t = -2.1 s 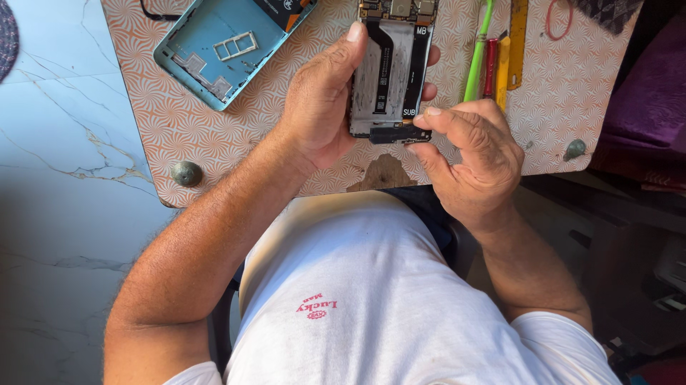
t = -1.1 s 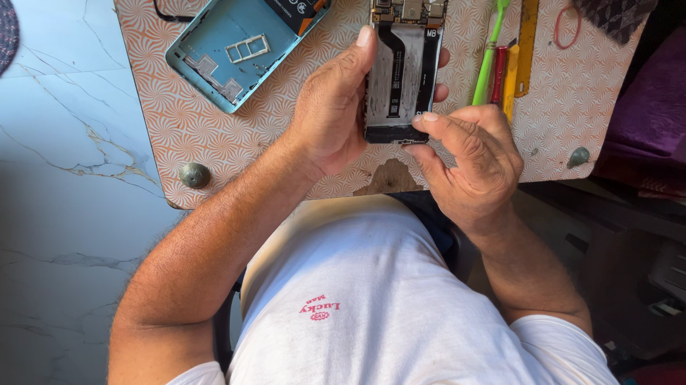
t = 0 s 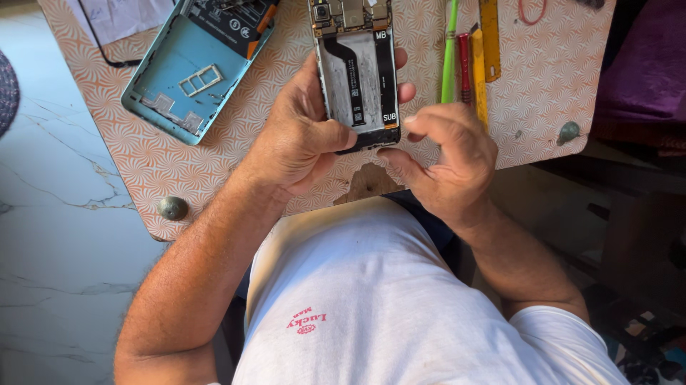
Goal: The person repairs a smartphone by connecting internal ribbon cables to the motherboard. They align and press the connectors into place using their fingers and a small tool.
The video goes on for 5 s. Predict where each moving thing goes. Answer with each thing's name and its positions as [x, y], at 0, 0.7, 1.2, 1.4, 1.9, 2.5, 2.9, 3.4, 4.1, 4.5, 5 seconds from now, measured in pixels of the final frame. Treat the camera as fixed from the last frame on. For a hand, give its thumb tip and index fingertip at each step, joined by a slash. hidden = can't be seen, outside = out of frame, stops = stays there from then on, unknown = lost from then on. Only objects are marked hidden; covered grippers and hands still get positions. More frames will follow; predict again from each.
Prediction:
opened smartphone chassis: [356, 59] [364, 52] [356, 51] [364, 48] [377, 47] [377, 51] [386, 52] [410, 43] [417, 48] [421, 46] [411, 54]
left hand: [349, 147]/[368, 40] [360, 140]/[375, 36] [360, 140]/[374, 31] [368, 130]/[376, 46] [389, 132]/[378, 66] [382, 123]/[371, 53] [362, 83]/[370, 70] [412, 112]/[413, 72] [424, 109]/[418, 75] [422, 110]/[424, 75] [371, 56]/[403, 96]
right hand: [377, 156]/[412, 123] [380, 150]/[396, 116] [388, 136]/[383, 120] [395, 136]/[394, 120] [403, 134]/[408, 103] [390, 135]/[399, 117] [402, 120]/[408, 109] [422, 110]/[437, 82] [421, 105]/[443, 76] [427, 105]/[445, 77] [433, 102]/[450, 79]

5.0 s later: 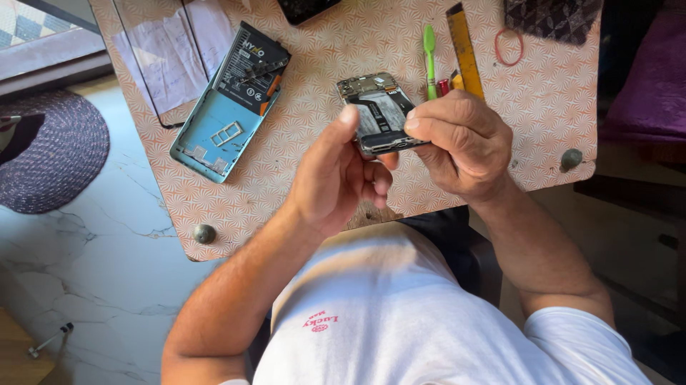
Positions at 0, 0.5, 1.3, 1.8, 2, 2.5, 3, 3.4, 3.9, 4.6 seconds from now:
opened smartphone chassis: [379, 108] [378, 107] [377, 111] [368, 98] [373, 101] [365, 97] [364, 93] [368, 101] [373, 109] [375, 101]
left hand: [347, 113]/[383, 140] [373, 138]/[373, 131] [371, 141]/[376, 133] [364, 151]/[366, 114] [358, 159]/[370, 121] [376, 169]/[361, 111] [376, 168]/[363, 115] [377, 170]/[371, 127] [380, 188]/[363, 129] [378, 174]/[365, 119]
right hand: [400, 146]/[410, 127] [396, 150]/[402, 136] [393, 158]/[403, 141] [412, 158]/[416, 128] [433, 166]/[402, 128] [401, 162]/[396, 156] [388, 160]/[384, 152] [389, 164]/[386, 156] [404, 145]/[416, 128] [411, 134]/[420, 127]

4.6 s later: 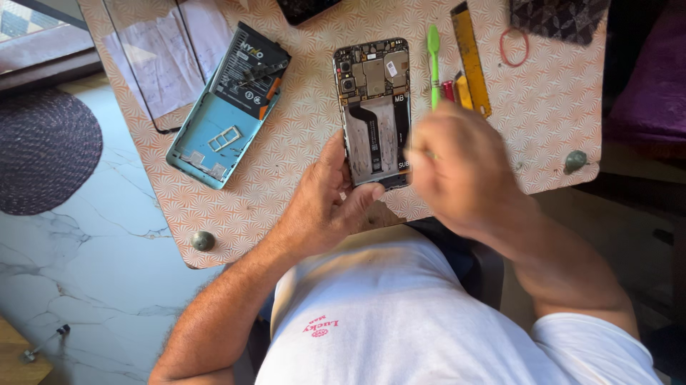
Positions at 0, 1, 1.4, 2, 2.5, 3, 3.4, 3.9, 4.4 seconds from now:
opened smartphone chassis: [375, 113] [367, 113] [359, 135] [360, 152] [365, 129] [346, 117] stops
red precision screwdriver: [449, 94] [449, 94] [449, 94] [449, 94] [449, 94] [439, 99] [503, 124] [550, 159] [489, 163]
left hand: [378, 188]/[364, 133] [370, 187]/[361, 133] [365, 197]/[354, 145] [366, 192]/[350, 136] [347, 156]/[333, 133] [339, 138]/[305, 110] [309, 122]/[277, 115] [305, 115]/[286, 118] [351, 226]/[331, 218]
right hand: [412, 150]/[421, 144] [389, 176]/[395, 168] [386, 185]/[378, 167] [385, 182]/[378, 164] [435, 167]/[443, 157] [445, 121]/[458, 90] [498, 141]/[498, 137] [545, 196]/[536, 202] [464, 242]/[469, 223]

